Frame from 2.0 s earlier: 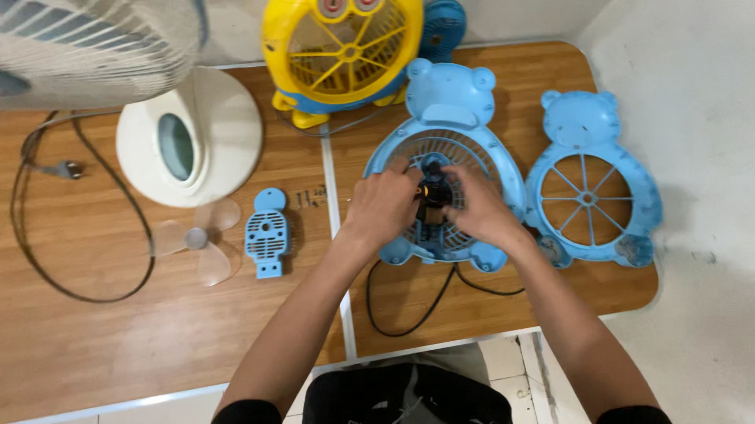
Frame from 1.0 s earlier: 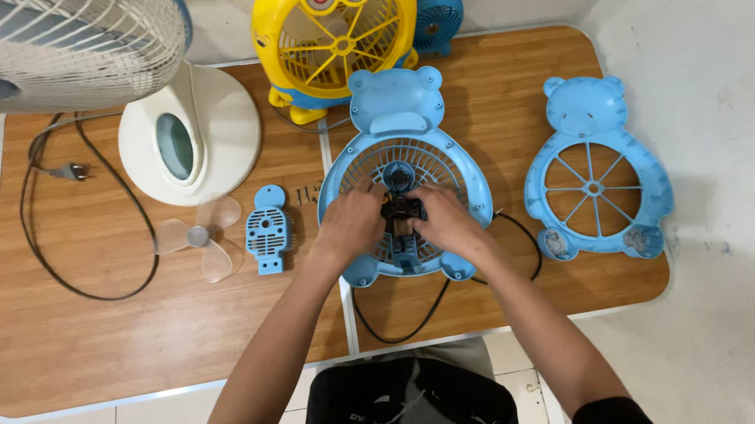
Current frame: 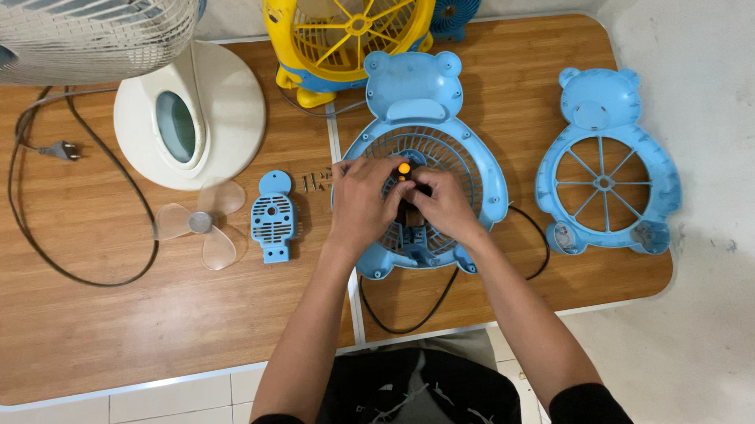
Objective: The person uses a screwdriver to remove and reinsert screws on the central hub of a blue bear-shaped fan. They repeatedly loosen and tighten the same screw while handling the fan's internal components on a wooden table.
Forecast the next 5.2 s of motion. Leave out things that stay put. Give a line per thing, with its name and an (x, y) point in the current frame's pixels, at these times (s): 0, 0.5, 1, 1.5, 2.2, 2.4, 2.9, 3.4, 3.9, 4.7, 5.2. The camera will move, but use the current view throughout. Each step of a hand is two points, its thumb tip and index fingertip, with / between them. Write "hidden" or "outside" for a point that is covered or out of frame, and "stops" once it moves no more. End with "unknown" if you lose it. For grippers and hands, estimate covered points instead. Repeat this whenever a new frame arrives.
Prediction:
left hand: (412, 185)/(404, 160) (413, 185)/(407, 161) (412, 183)/(411, 165) (403, 186)/(414, 173) (410, 187)/(405, 163) (400, 189)/(410, 165) (411, 196)/(388, 182) (402, 190)/(406, 170) (410, 189)/(391, 167) (413, 192)/(391, 170) (401, 187)/(398, 166)

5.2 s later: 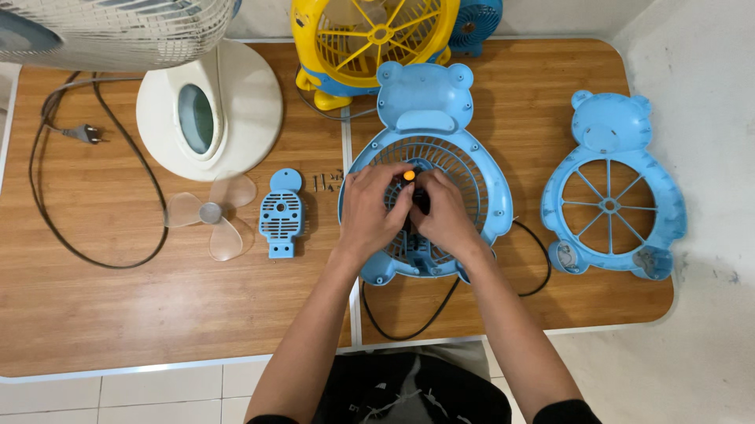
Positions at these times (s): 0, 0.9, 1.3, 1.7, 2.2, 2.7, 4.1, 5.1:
black screwdriver with orange cap: (408, 178) (417, 182) (392, 174) (392, 178) (383, 174) (383, 177) (367, 167) (380, 175)
black fan motor: (416, 212) (411, 218) (409, 221) (405, 226) (403, 222) stops
left hand: (411, 188)/(410, 168) (431, 192)/(409, 174) (403, 183)/(384, 166) (403, 185)/(384, 170) (395, 180)/(375, 165) (394, 183)/(374, 166) (374, 171)/(362, 159) (387, 182)/(373, 164)
right hand: (411, 204)/(413, 188) (422, 207)/(424, 197) (401, 201)/(400, 185) (397, 203)/(395, 191) (400, 208)/(393, 196) (402, 206)/(403, 202) (404, 211)/(393, 201) (400, 203)/(392, 190)

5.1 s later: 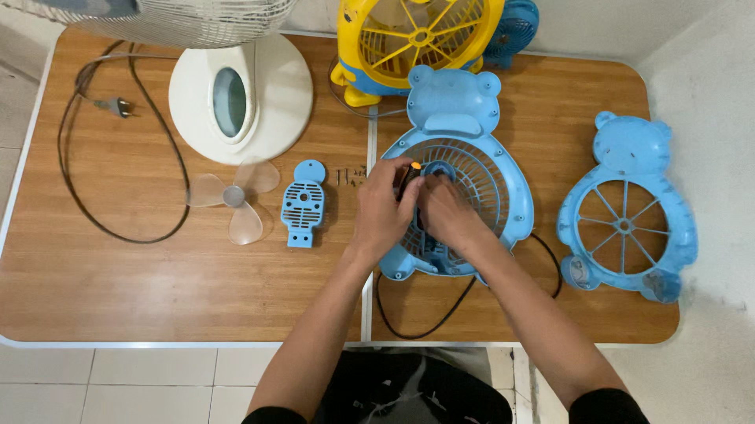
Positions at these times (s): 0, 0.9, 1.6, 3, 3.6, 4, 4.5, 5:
black screwdriver with orange cap: (413, 172) (414, 174) (397, 167) (431, 184) hidden hidden hidden hidden
left hand: (419, 180)/(407, 161) (422, 182)/(410, 162) (401, 171)/(394, 155) (435, 190)/(436, 172) (417, 208)/(420, 199) (409, 213)/(411, 211) (410, 213)/(413, 207) (414, 208)/(414, 205)
right hand: (422, 203)/(416, 190) (427, 208)/(429, 199) (426, 210)/(422, 201) (432, 208)/(428, 197) (434, 211)/(432, 205) (434, 210)/(435, 205) (431, 206)/(434, 198) (437, 209)/(431, 201)

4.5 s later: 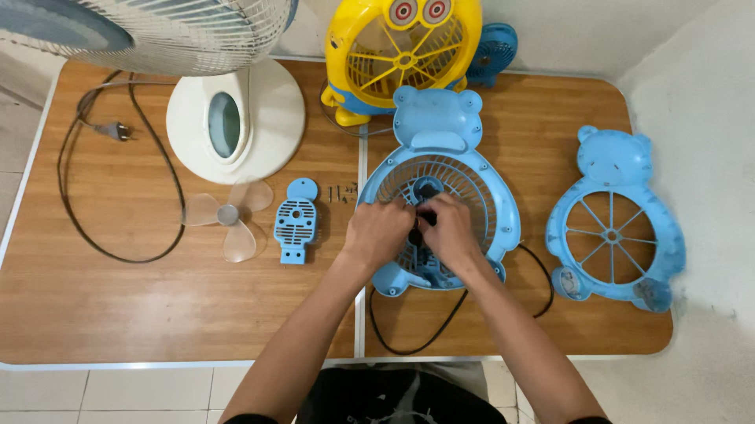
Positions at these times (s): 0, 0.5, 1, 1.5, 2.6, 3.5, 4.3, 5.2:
black screwdriver with orange cap: hidden hidden (416, 214) (384, 197) (324, 164) (425, 183) (464, 197) (464, 198)
black fan motor: (418, 231) (418, 230) (426, 234) (426, 234) (426, 234) (426, 234) (445, 229) (447, 230)
long metal screw: hidden hidden (424, 200) (397, 187) hidden (337, 178) stops
left hand: (398, 224)/(401, 219) (402, 219)/(403, 217) (413, 224)/(413, 202) (395, 207)/(392, 180) (326, 172)/(324, 157) (437, 197)/(434, 166) (464, 209)/(472, 187) (464, 209)/(472, 187)
right hand: (419, 218)/(422, 209) (424, 220)/(418, 212) (424, 208)/(423, 191) (396, 194)/(392, 162) (352, 174)/(347, 165) (429, 208)/(426, 197) (464, 213)/(457, 195) (464, 212)/(455, 197)

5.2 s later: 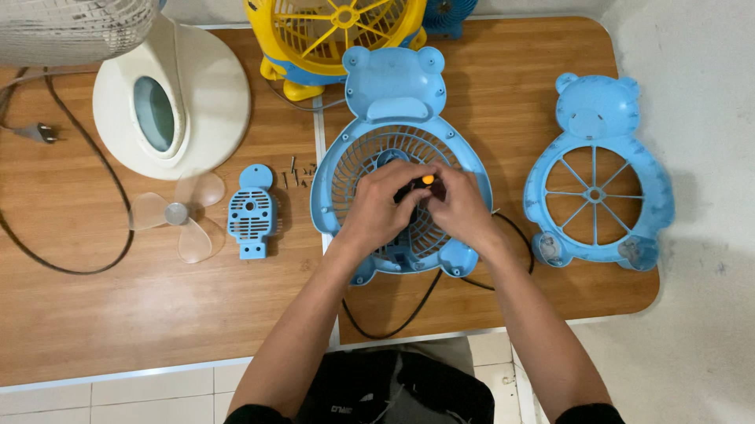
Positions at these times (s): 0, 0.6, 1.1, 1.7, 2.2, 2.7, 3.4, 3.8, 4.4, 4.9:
left hand: (426, 193)/(432, 168) (420, 190)/(437, 172) (430, 194)/(437, 179) (434, 194)/(433, 178) (444, 190)/(425, 169) (431, 187)/(448, 172) (449, 186)/(412, 171) (429, 185)/(438, 173) (450, 184)/(416, 172) (429, 190)/(428, 170)

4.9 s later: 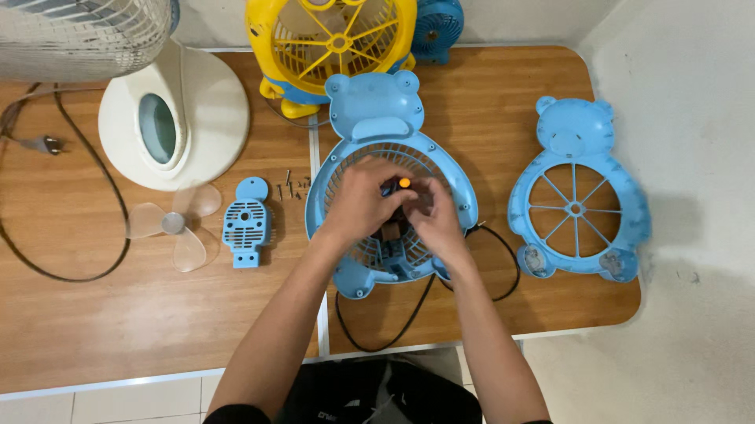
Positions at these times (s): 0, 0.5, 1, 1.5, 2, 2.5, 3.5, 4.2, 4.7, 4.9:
black screwdriver with orange cap: (403, 185) (408, 175) (410, 186) (414, 185) (414, 188) (414, 178) (410, 179) (403, 172) (378, 174) hidden
left hand: (412, 195)/(411, 176) (417, 185)/(417, 163) (419, 199)/(402, 181) (403, 204)/(426, 171) (419, 201)/(403, 181) (417, 191)/(418, 165) (418, 194)/(408, 169) (404, 185)/(405, 160) (372, 190)/(375, 163) (367, 199)/(378, 181)
right hand: (406, 201)/(408, 183) (412, 198)/(407, 183) (405, 206)/(409, 187) (411, 202)/(408, 183) (410, 202)/(408, 186) (411, 201)/(412, 176) (411, 199)/(411, 181) (401, 203)/(403, 198) stops

